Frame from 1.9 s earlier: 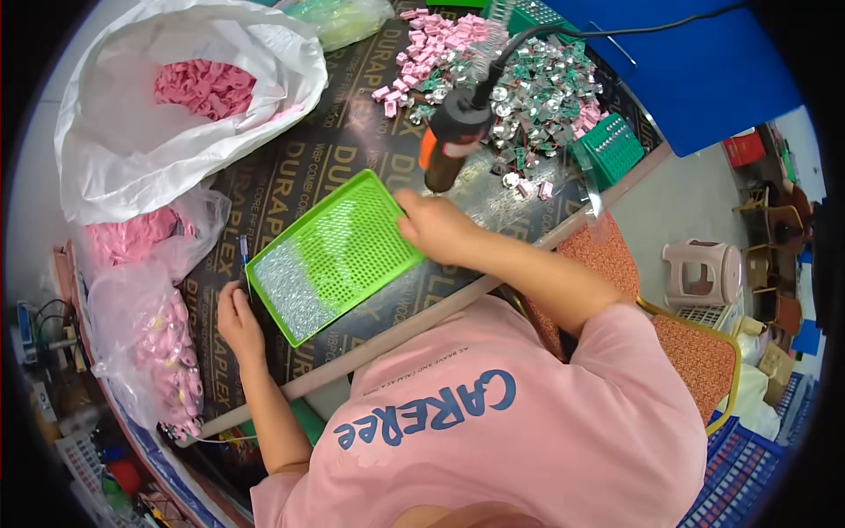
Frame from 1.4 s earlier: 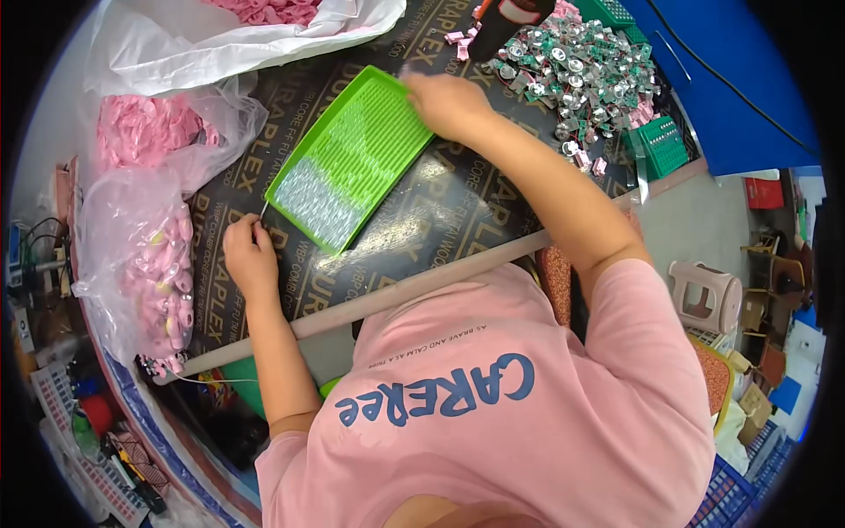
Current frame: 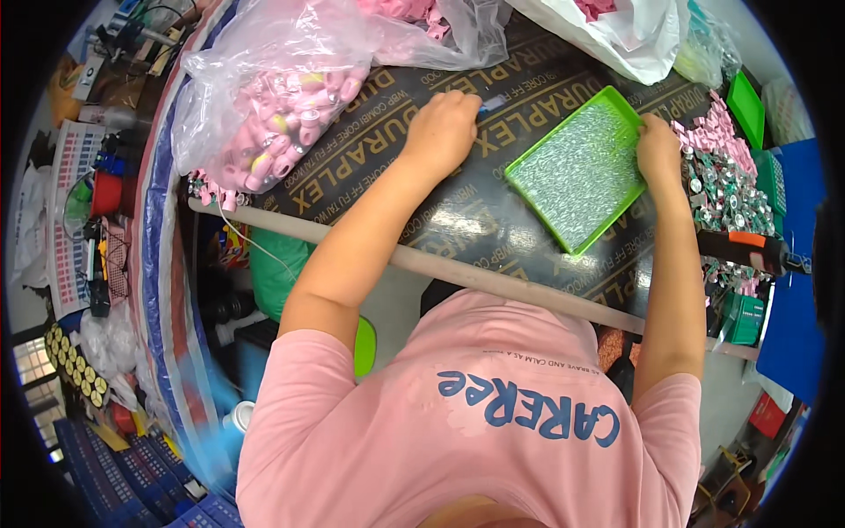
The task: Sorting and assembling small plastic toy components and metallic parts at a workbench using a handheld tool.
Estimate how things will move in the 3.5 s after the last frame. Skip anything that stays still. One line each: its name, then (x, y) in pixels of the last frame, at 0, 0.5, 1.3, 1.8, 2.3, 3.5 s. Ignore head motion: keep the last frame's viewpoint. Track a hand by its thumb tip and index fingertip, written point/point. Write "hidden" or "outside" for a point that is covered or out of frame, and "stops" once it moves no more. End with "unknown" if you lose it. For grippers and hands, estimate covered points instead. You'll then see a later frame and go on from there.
green tray of small screws: (578, 169) (566, 166) (546, 173) (539, 170) (540, 171) (564, 166)
small blue-handled screwdriver: (483, 108) (365, 100) (350, 121) stops
left hand: (466, 119)/(471, 105) (375, 120)/(369, 105) (427, 88)/(428, 81) (431, 89)/(433, 84) (431, 89)/(433, 82) (479, 111)/(454, 97)
right hand: (642, 128)/(637, 124) (631, 124)/(626, 120) (631, 136)/(627, 132) (622, 137)/(618, 134) (616, 128)/(614, 124) (624, 115)/(622, 112)

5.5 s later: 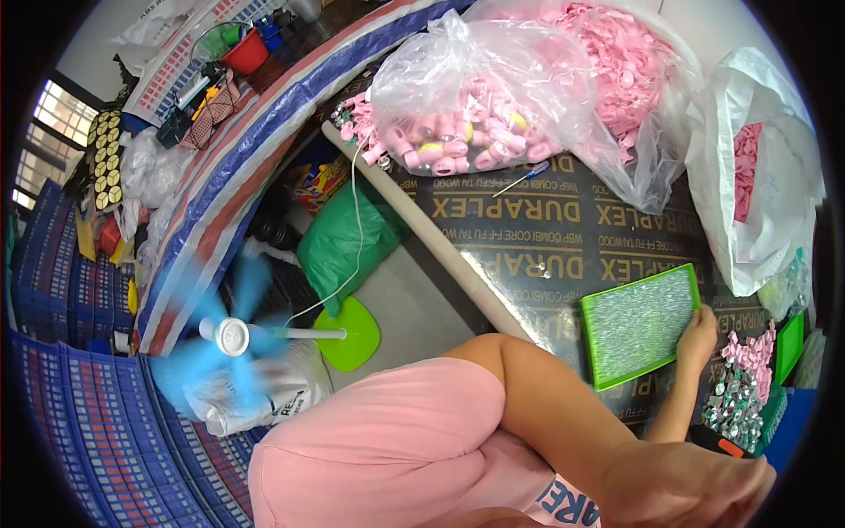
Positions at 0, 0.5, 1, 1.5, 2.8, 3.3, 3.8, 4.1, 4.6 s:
green tray of small screws: (640, 325) (642, 324) (643, 325) (642, 319) (634, 315) (628, 310) (633, 301) (624, 302) (627, 310)
right hand: (700, 309)/(700, 304) (705, 326)/(704, 327) (705, 321)/(705, 322) (701, 318)/(700, 320) (698, 322)/(697, 325) (692, 328)/(692, 329) (694, 329)/(696, 329) (691, 327)/(689, 329) (696, 331)/(695, 333)

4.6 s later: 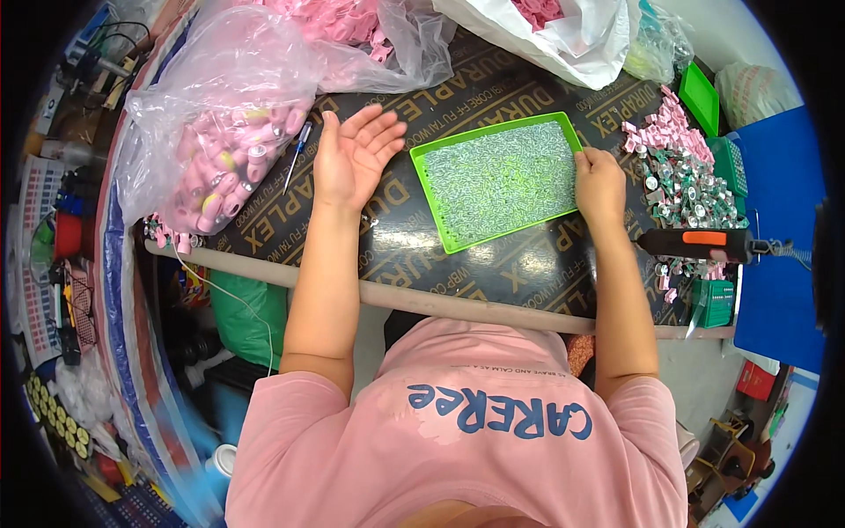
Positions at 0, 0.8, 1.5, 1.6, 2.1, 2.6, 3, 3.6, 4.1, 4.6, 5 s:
green tray of small screws: (498, 181) (497, 183) (502, 184) (516, 178) (522, 179) (509, 183) (501, 178) (504, 175) (503, 175) (497, 177) (474, 173)
left hand: (323, 113)/(378, 111) (325, 119)/(362, 120) (331, 118)/(366, 121) (331, 117)/(366, 121) (331, 115)/(368, 120) (335, 115)/(370, 120) (332, 114)/(367, 120) (332, 114)/(370, 119) (452, 214)/(420, 160) (421, 132)/(403, 107) (400, 165)/(382, 114)
right hand: (585, 151)/(587, 152) (583, 144)/(586, 143) (583, 142)/(592, 147) (588, 139)/(595, 144) (588, 133)/(594, 135) (580, 129)/(586, 131) (579, 125)/(581, 127) (580, 128)/(582, 130) (578, 135)/(583, 138) (579, 175)/(578, 168) (549, 184)/(561, 160)

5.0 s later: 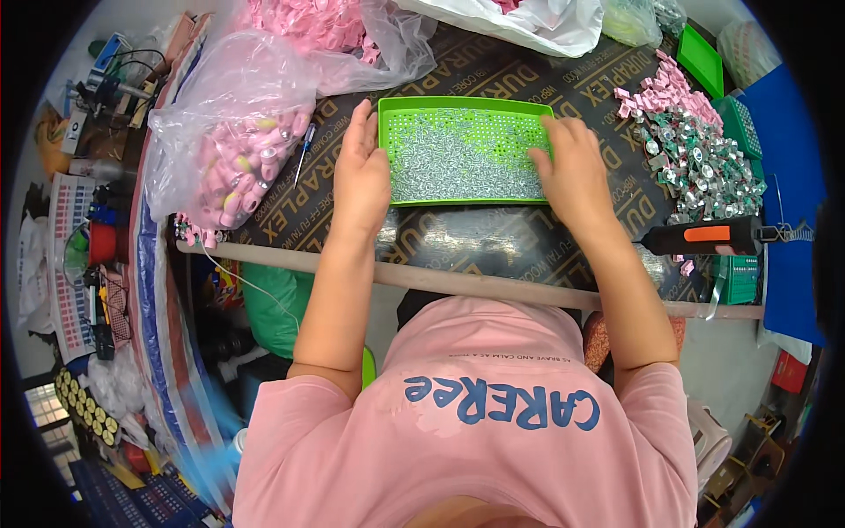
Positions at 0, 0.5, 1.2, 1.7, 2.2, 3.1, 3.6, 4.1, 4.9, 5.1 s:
green tray of small screws: (465, 152) (482, 153) stops
left hand: (388, 149)/(371, 107) (406, 163)/(394, 121) (371, 152)/(381, 130) (364, 152)/(376, 138) (368, 153)/(382, 142) (365, 155)/(378, 145) (373, 152)/(386, 142) (373, 150)/(387, 142) (366, 153)/(383, 146) (366, 156)/(381, 148)
right hand: (539, 154)/(548, 130) (436, 164)/(427, 149) (455, 214)/(448, 147) (435, 220)/(424, 146) (466, 178)/(506, 116) (441, 233)/(424, 159) (471, 261)/(446, 183) (452, 250)/(431, 193) (436, 204)/(420, 149) (474, 239)/(462, 168)

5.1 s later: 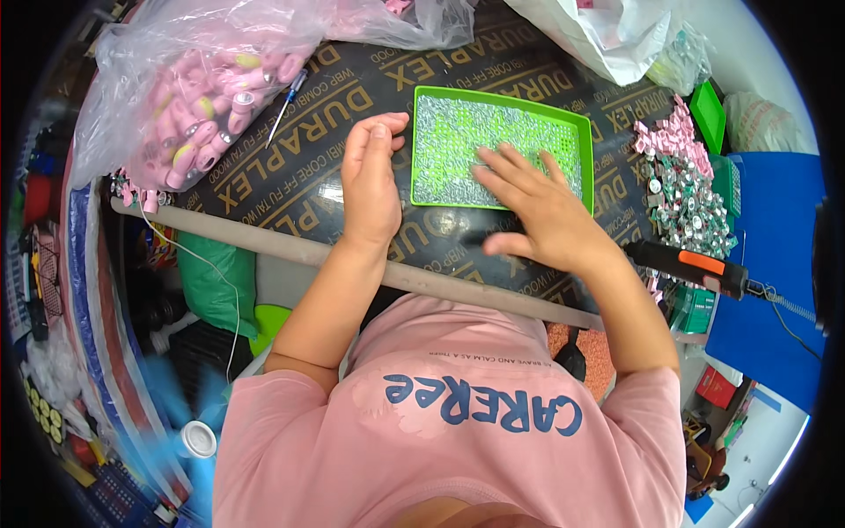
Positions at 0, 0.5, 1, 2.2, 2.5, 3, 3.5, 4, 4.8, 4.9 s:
green tray of small screws: (502, 152) (502, 152) (502, 152) (510, 154) (523, 133) (518, 122) (525, 125) (543, 141) (547, 149) (547, 149)
left hand: (381, 125)/(399, 118) (444, 62)/(457, 54) (444, 71)/(452, 67) (385, 89)/(391, 83) (338, 130)/(339, 124) (249, 153)/(247, 146) (291, 217)/(288, 206) (400, 168)/(398, 156) (439, 63)/(428, 50) (443, 66)/(433, 52)
right hand: (486, 246)/(486, 164) (475, 247)/(494, 163) (470, 235)/(496, 166) (539, 227)/(540, 215) (553, 195)/(554, 191) (545, 191)/(548, 186) (558, 188)/(562, 185) (568, 197)/(568, 192) (635, 205)/(638, 201) (634, 213)/(636, 207)

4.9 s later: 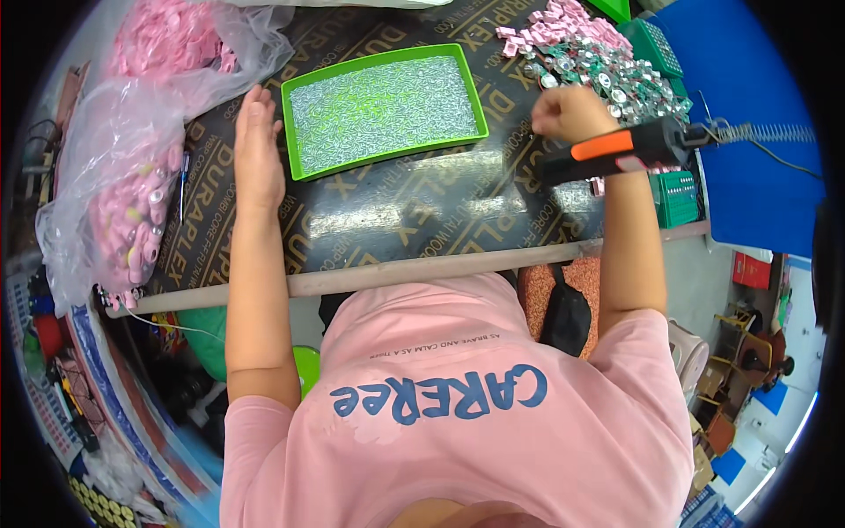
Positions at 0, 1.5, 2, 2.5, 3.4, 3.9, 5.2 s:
green tray of small screws: (383, 110) (383, 110) (414, 101) (419, 100) (417, 100) (413, 110) (431, 106)
left hand: (254, 101)/(260, 88) (274, 111)/(281, 96) (262, 110)/(275, 99) (264, 110)/(275, 100) unknown
right hand: (538, 121)/(539, 114) (485, 71)/(486, 60) (500, 60)/(502, 44) (499, 57)/(502, 46) (494, 61)/(500, 57) (496, 63)/(503, 63) (504, 62)/(512, 68)

